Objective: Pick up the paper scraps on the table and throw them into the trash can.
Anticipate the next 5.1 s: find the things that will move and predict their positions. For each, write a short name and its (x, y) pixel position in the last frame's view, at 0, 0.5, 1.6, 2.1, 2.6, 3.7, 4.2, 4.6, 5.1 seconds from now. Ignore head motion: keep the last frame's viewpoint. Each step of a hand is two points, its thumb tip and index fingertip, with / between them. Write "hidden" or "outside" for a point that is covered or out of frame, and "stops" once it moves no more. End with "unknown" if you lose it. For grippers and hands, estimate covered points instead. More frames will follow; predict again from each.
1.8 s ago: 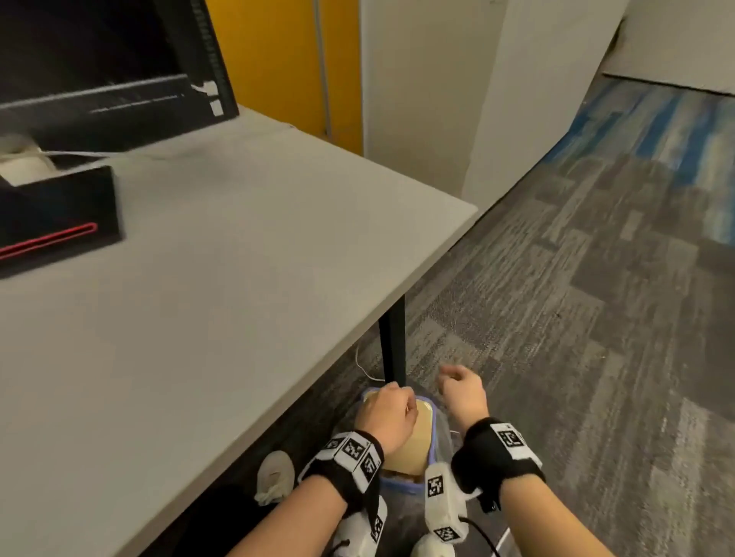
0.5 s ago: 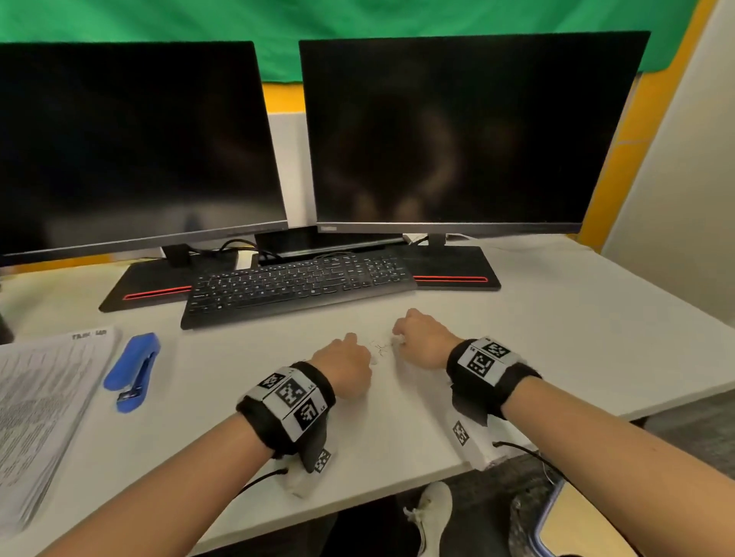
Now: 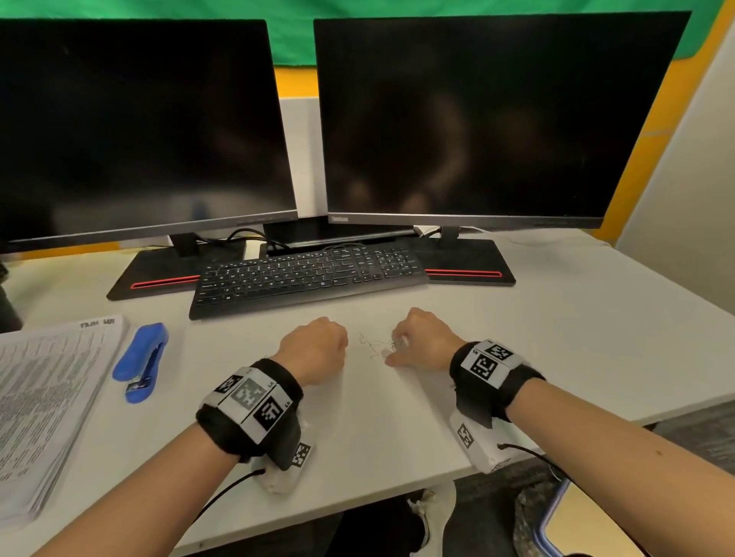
yellow swing lid of trash can: (583, 527) (583, 527) (583, 527) (583, 527) (583, 527) (583, 527) (583, 527) (604, 523) (606, 525)
small white paper scraps: (387, 350) (382, 344) (469, 297) (482, 298) (504, 317) outside (634, 485) hidden hidden
left hand: (339, 340)/(346, 339) (351, 341)/(358, 339) (390, 348)/(398, 353) (406, 356)/(388, 353) (400, 347)/(414, 352) (692, 458)/(712, 468) (582, 505)/(587, 512) (572, 519)/(578, 524) (575, 519)/(586, 528)
right hand: (385, 355)/(399, 348) (397, 337)/(389, 338) (450, 296)/(447, 299) (463, 299)/(460, 297) (475, 313)/(476, 318) outside (606, 504)/(606, 510) (592, 539)/(587, 542) (592, 539)/(591, 540)

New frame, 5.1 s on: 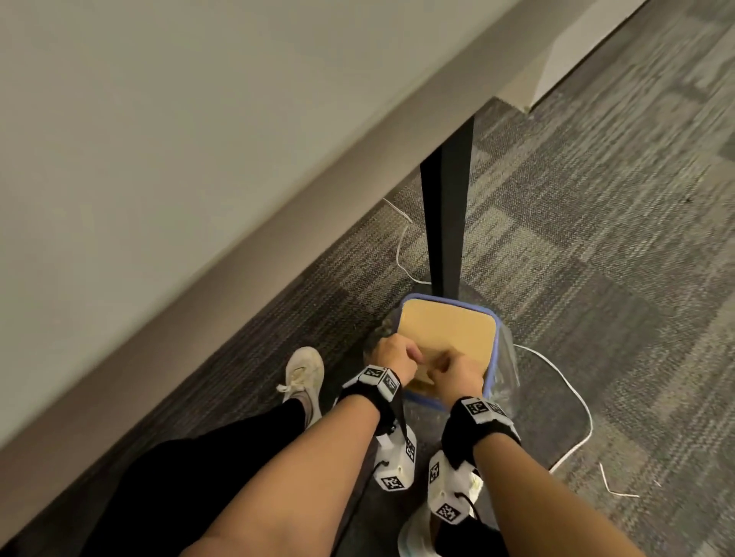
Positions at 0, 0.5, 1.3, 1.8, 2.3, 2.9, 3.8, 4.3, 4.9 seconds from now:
yellow swing lid of trash can: (448, 341) (436, 364) stops
left hand: (409, 361)/(424, 363) (458, 381)/(458, 382) unknown
right hand: (434, 369)/(435, 367) (554, 299)/(591, 262) unknown

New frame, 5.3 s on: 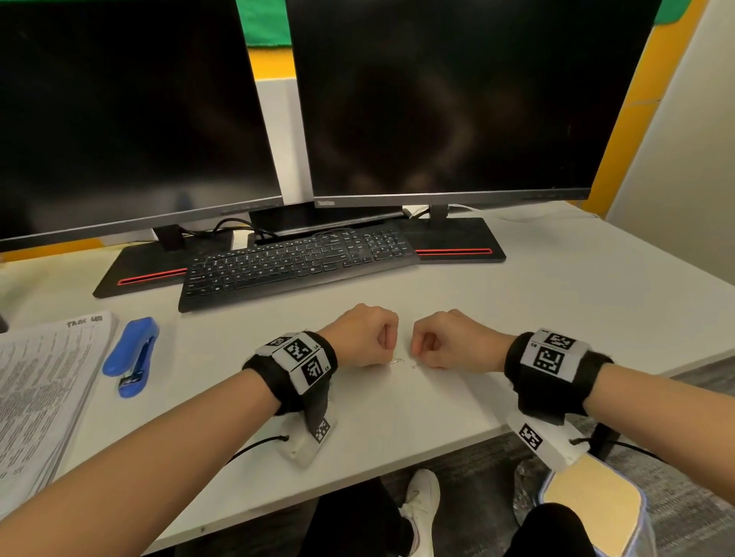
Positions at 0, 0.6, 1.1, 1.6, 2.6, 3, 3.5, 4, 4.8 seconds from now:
yellow swing lid of trash can: (595, 501) (595, 501) (595, 501) (595, 501) (595, 501) (595, 501) (595, 501) (595, 501) (603, 484)
tiny paper bits: (408, 363) (410, 365) (412, 368) (411, 352) (433, 331) (507, 313) hidden hidden hidden
left hand: (385, 354)/(392, 350) (393, 356)/(391, 357) (409, 352)/(403, 350) (400, 341)/(400, 342) (412, 344)/(408, 344) (461, 276)/(458, 278) (687, 399)/(676, 405) (617, 454)/(615, 461) (581, 489)/(571, 488)
right hand: (422, 354)/(412, 357) (414, 349)/(399, 346) (422, 360)/(416, 367) (428, 351)/(424, 364) (435, 324)/(434, 331) (485, 290)/(481, 296) (703, 369)/(696, 374) (656, 447)/(655, 450) (597, 501)/(596, 504)

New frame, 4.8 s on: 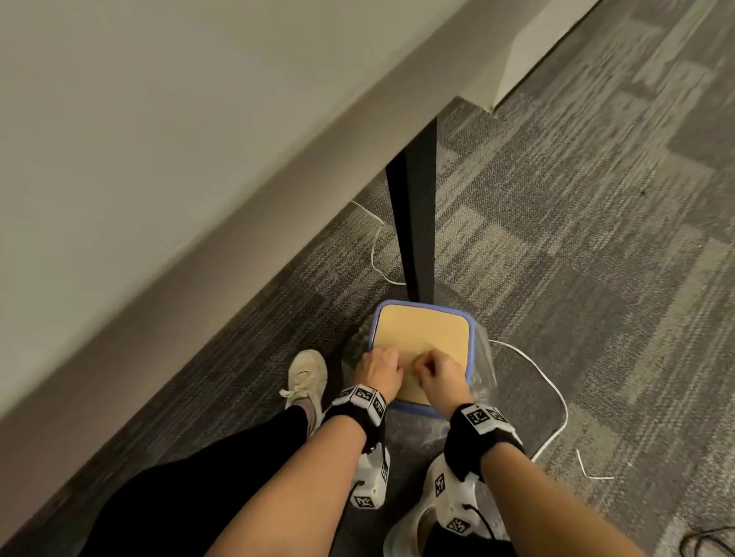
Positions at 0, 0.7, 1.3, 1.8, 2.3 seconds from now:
yellow swing lid of trash can: (421, 345) (424, 342) (422, 390) stops
left hand: (400, 363)/(392, 364) (393, 365)/(407, 355) (390, 339)/(402, 336) unknown
right hand: (419, 368)/(418, 374) (429, 369)/(421, 366) (443, 346)/(429, 325) unknown

